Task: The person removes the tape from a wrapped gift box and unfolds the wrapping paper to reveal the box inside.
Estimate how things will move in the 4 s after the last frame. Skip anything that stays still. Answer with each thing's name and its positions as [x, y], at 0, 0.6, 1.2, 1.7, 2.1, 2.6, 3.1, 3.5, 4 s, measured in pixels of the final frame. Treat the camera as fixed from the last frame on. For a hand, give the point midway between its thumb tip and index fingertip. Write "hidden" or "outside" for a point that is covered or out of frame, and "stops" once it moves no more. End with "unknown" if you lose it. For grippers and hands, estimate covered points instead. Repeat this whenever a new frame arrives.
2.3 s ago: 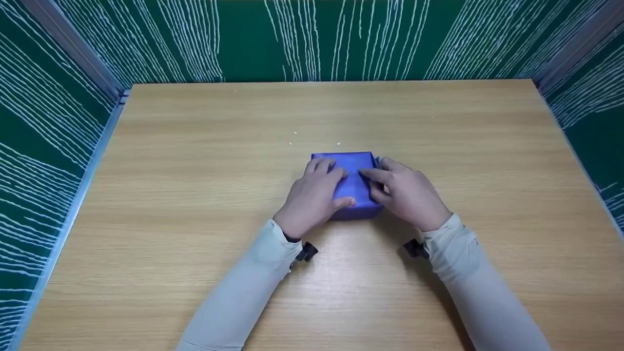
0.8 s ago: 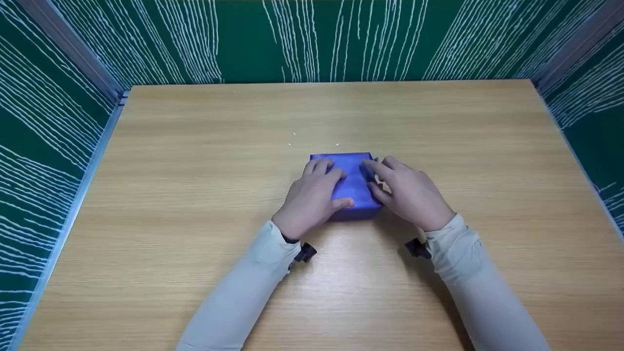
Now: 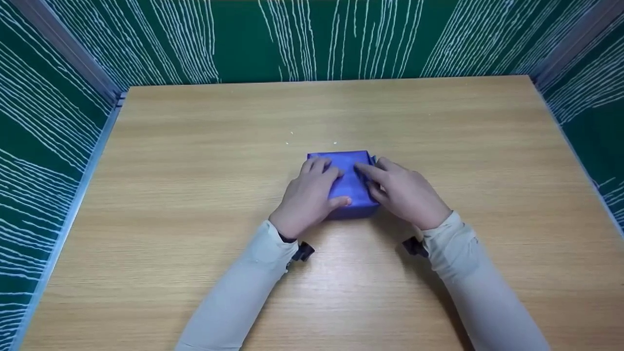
left hand: [359, 184] [359, 185] [359, 185] [359, 185] [359, 185] [358, 184] [359, 182] [333, 171] [331, 183]
right hand: [375, 175] [382, 175] [386, 172] [394, 173] [395, 174] [374, 180] [368, 194] stops

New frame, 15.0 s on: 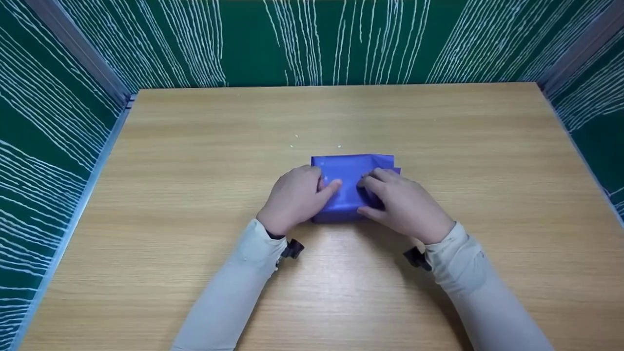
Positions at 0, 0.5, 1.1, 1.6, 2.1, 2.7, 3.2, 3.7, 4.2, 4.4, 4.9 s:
left hand: [341, 187] [333, 186] [325, 185] [329, 180] [336, 187] [329, 185] [328, 184] [327, 184] [324, 182] [325, 182] [335, 186]

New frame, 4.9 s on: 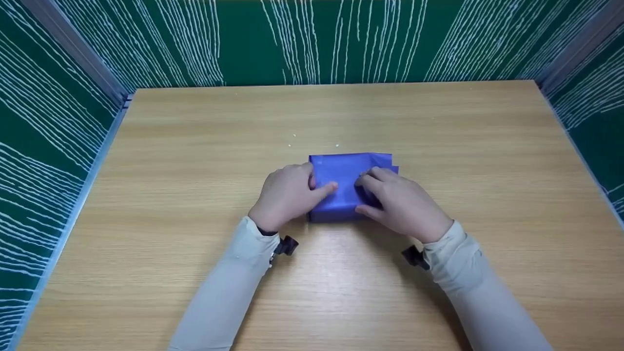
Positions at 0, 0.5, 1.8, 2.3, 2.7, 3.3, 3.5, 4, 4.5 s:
left hand: [333, 185] [323, 183] [293, 180] [310, 166] [344, 168] [340, 170] [340, 169] [339, 167] [338, 157]

